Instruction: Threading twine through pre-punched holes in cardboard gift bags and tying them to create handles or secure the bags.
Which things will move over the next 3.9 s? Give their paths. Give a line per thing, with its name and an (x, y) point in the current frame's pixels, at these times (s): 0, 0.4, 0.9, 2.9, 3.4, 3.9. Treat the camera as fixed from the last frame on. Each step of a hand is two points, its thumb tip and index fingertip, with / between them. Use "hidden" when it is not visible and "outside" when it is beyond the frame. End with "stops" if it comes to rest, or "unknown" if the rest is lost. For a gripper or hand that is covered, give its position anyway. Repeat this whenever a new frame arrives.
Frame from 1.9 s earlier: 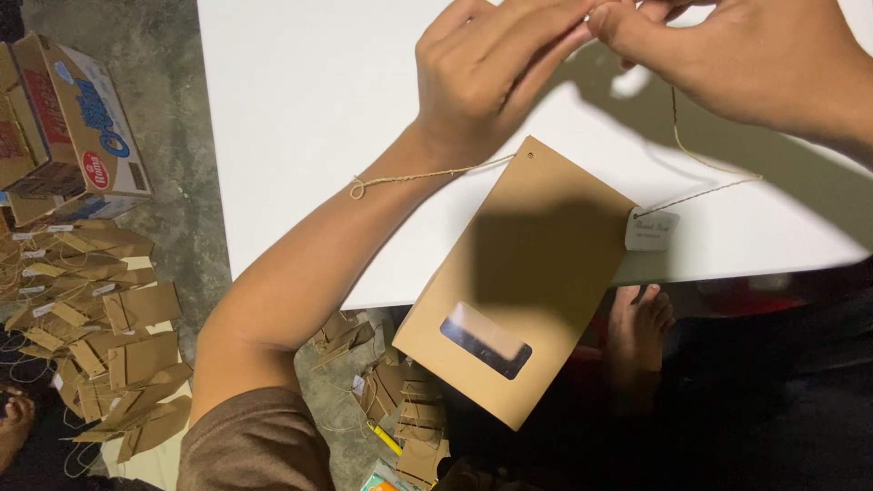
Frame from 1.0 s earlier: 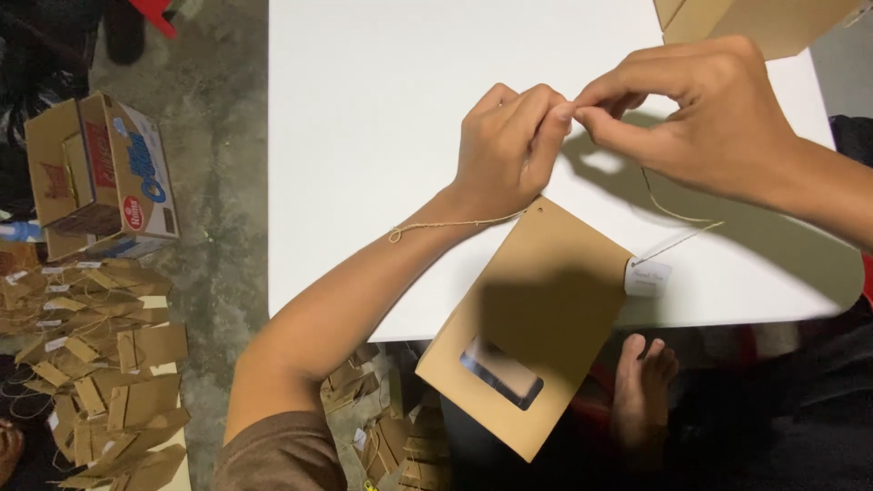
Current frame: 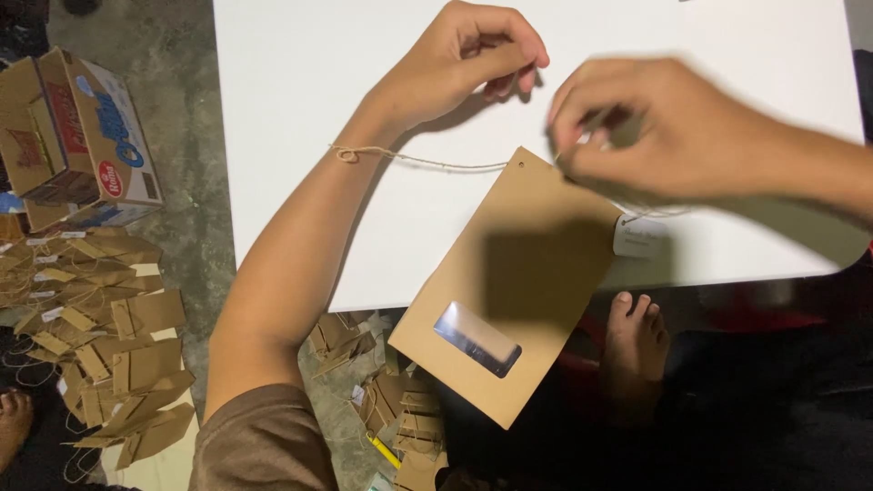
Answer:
brown cardboard gift bag with window: (510, 284) (506, 271) (566, 183) (558, 178) (558, 186) (557, 187)
piece of twine: (580, 147) (568, 154) (600, 69) hidden hidden (640, 52)
small white thank-you tag: (638, 237) (633, 232) hidden (697, 151) (696, 166) (692, 166)
left hand: (537, 54)/(539, 72) (528, 33)/(544, 51) (543, 50)/(615, 14) (573, 37)/(600, 31) (570, 41)/(610, 30) (573, 48)/(602, 34)
right hand: (566, 163)/(560, 171) (532, 169)/(526, 183) (608, 59)/(605, 75) unknown

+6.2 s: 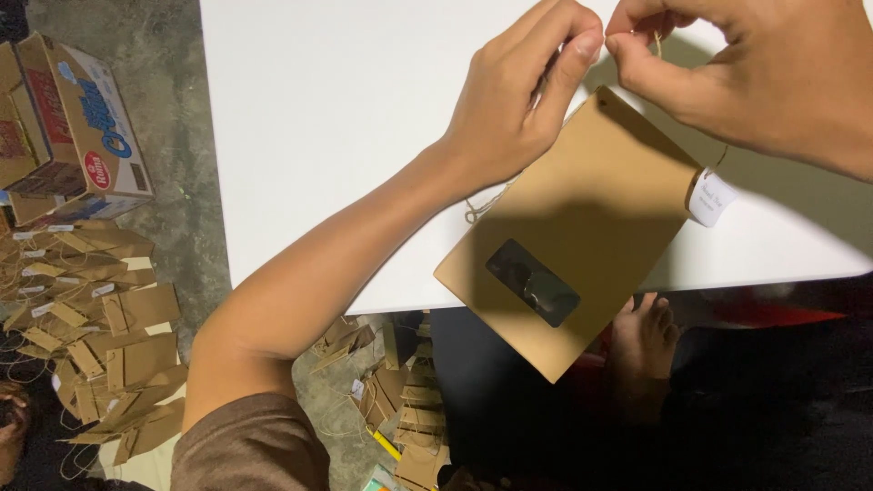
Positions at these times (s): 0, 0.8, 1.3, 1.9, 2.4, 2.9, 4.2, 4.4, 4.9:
brown cardboard gift bag with window: (573, 232) (573, 232) (573, 232) (578, 251) (584, 262) (588, 262) stops
piece of twine: (657, 44) (647, 38) (661, 54) (674, 69) (677, 113) (681, 116) (738, 209) (737, 212) (756, 199)
small white thank-you tag: (711, 198) (711, 198) (711, 198) (721, 231) (728, 246) (734, 242) stops
left hand: (585, 38)/(588, 62) (576, 34)/(574, 71) (562, 31)/(575, 75) (579, 125)/(616, 107) (608, 136)/(625, 128) (603, 134)/(623, 123) (590, 131)/(595, 139) (592, 130)/(590, 134) (606, 129)/(601, 142)

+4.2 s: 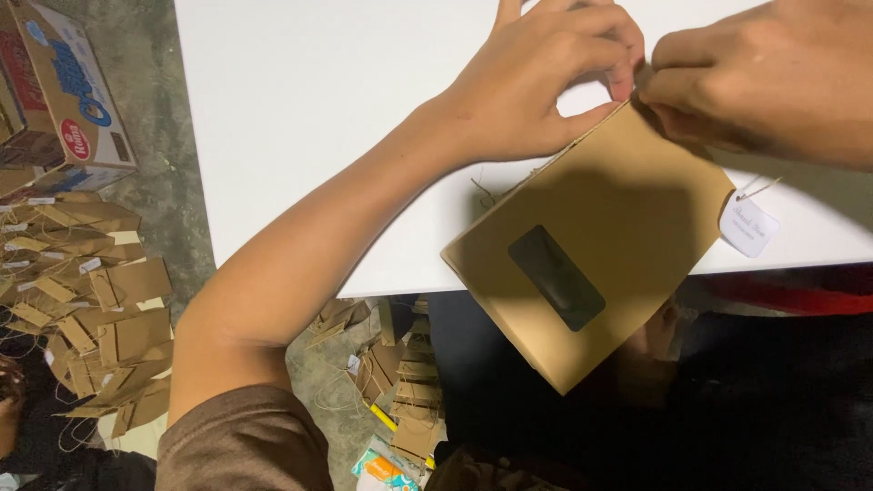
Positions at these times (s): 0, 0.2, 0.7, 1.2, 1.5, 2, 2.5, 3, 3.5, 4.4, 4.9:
brown cardboard gift bag with window: (592, 243) (591, 244) (596, 242) (604, 246) (640, 253) (643, 251) (636, 254) (643, 250) (644, 253) (619, 238) (620, 241)
piece of twine: (757, 188) (754, 191) (776, 177) (773, 180) (792, 163) (800, 156) (796, 138) (801, 162) (770, 150) (784, 149) (768, 131)
small white thank-you tag: (749, 225) (750, 225) (751, 226) (754, 225) (776, 210) (779, 208) (780, 220) (785, 212) (783, 205) (774, 216) (773, 213)
left hand: (603, 100)/(609, 109) (606, 99)/(604, 104) (621, 97)/(615, 113) (633, 116)/(639, 115) (636, 115)/(635, 120) (630, 121)/(673, 38) (639, 119)/(671, 54) (633, 110)/(665, 67) (646, 114)/(641, 111) (646, 92)/(644, 105) (644, 91)/(646, 102)
right hand: (646, 92)/(675, 89) (740, 78)/(665, 90) (675, 100)/(697, 116) (662, 100)/(677, 111) (663, 108)/(656, 106) (664, 101)/(670, 97) (672, 115)/(668, 109) (691, 108)/(670, 90) (670, 122)/(685, 86) (664, 99)/(668, 95) (677, 81)/(664, 73)

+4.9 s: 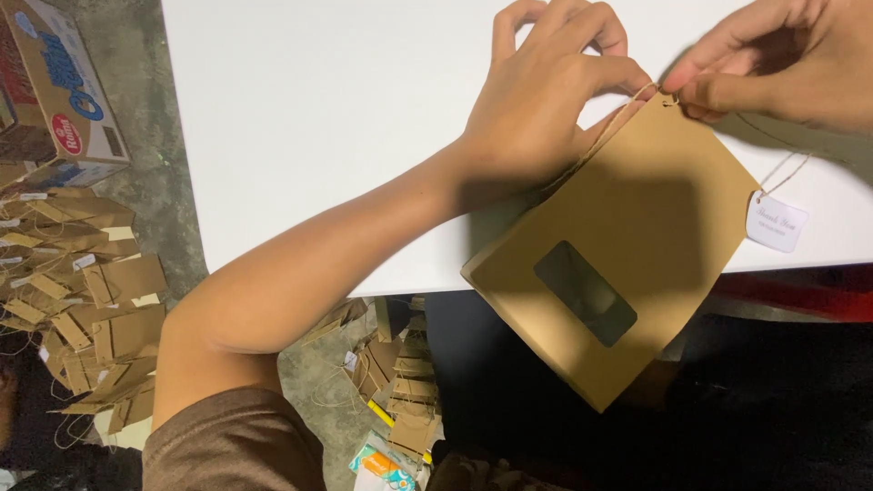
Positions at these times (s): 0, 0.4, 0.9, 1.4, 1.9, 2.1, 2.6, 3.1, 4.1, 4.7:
brown cardboard gift bag with window: (621, 248) (619, 249) (619, 249) (624, 253) (662, 218) (669, 213) (680, 148) (675, 183) (692, 205) (692, 205)
piece of twine: (771, 139) (772, 142) (765, 148) (765, 147) (666, 68) (664, 56) (665, 10) (627, 33) outside outside
small white thank-you tag: (775, 222) (775, 222) (774, 225) (777, 220) (809, 159) (825, 162) (861, 149) outside outside outside
left hand: (646, 99)/(649, 110) (649, 103)/(648, 122) (658, 99)/(655, 119) (655, 94)/(651, 111) (612, 33)/(618, 47) (608, 7)/(630, 12) outside/(557, 4) outside/(568, 1) (601, 54)/(611, 1) outside/(564, 11)
right hand: (680, 87)/(667, 79) (669, 102)/(668, 99) (673, 111)/(672, 106) (662, 106)/(664, 103) (635, 119)/(624, 61) (655, 108)/(652, 55) (720, 30)/(759, 13) (631, 83)/outside outside/(629, 17) outside/(658, 25)

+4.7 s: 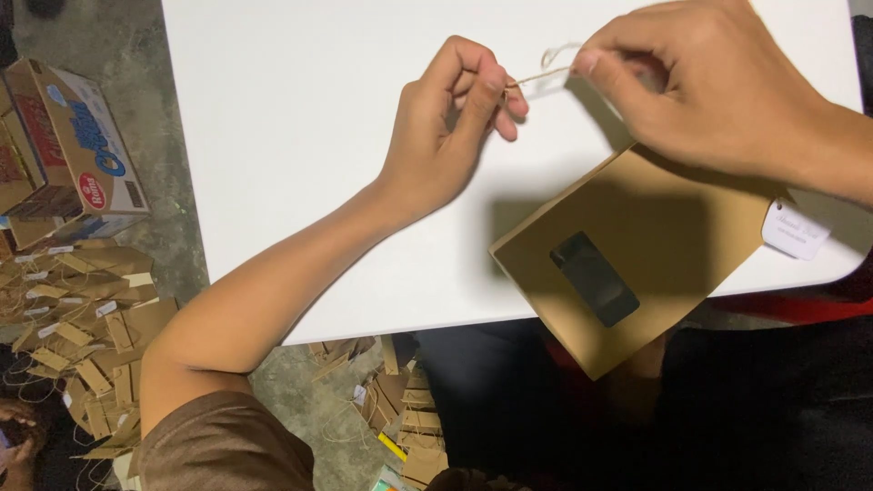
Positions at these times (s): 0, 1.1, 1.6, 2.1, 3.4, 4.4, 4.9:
piece of twine: (546, 74) (553, 95) (555, 100) (544, 75) (560, 111) (542, 110) (538, 91)
left hand: (497, 71)/(501, 92) (537, 108)/(541, 84) (526, 96)/(544, 76) (503, 65)/(514, 58) (518, 95)/(533, 78) (529, 101)/(535, 100) (519, 91)/(535, 87)
right hand: (590, 59)/(590, 91) (566, 102)/(577, 110) (558, 114)/(589, 132) (576, 96)/(555, 129) (549, 137)/(541, 26) (548, 111)/(559, 115) (559, 104)/(543, 84)

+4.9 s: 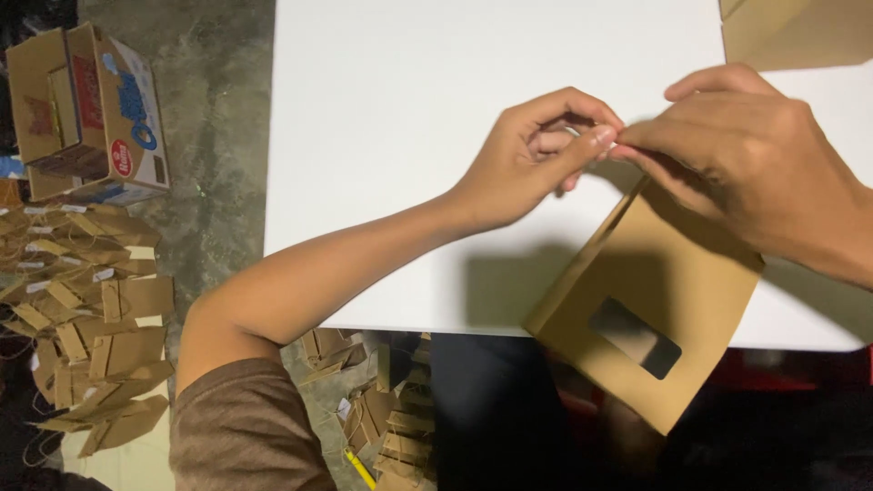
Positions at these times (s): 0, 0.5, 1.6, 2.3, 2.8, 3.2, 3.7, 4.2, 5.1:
brown cardboard gift bag with window: (648, 293) (648, 293) (648, 293) (648, 293) (648, 293) (648, 293) (693, 312) (702, 306) (701, 309)
piece of twine: (617, 140) (652, 140) (627, 152) (620, 162) (635, 146) (647, 133) (653, 142) (664, 147) (662, 159)
left hand: (608, 137)/(618, 136) (614, 141)/(633, 117) (617, 161)/(621, 92) (616, 172)/(628, 107) (616, 160)/(635, 118) (611, 151)/(609, 114) (609, 153)/(599, 135) (610, 166)/(608, 146) (608, 171)/(624, 148)
right hand: (628, 155)/(619, 136) (625, 138)/(613, 133) (618, 152)/(647, 155) (646, 151)/(667, 159) (641, 135)/(652, 156) (626, 137)/(610, 133) (616, 173)/(615, 139) (627, 165)/(619, 168) (637, 173)/(623, 176)

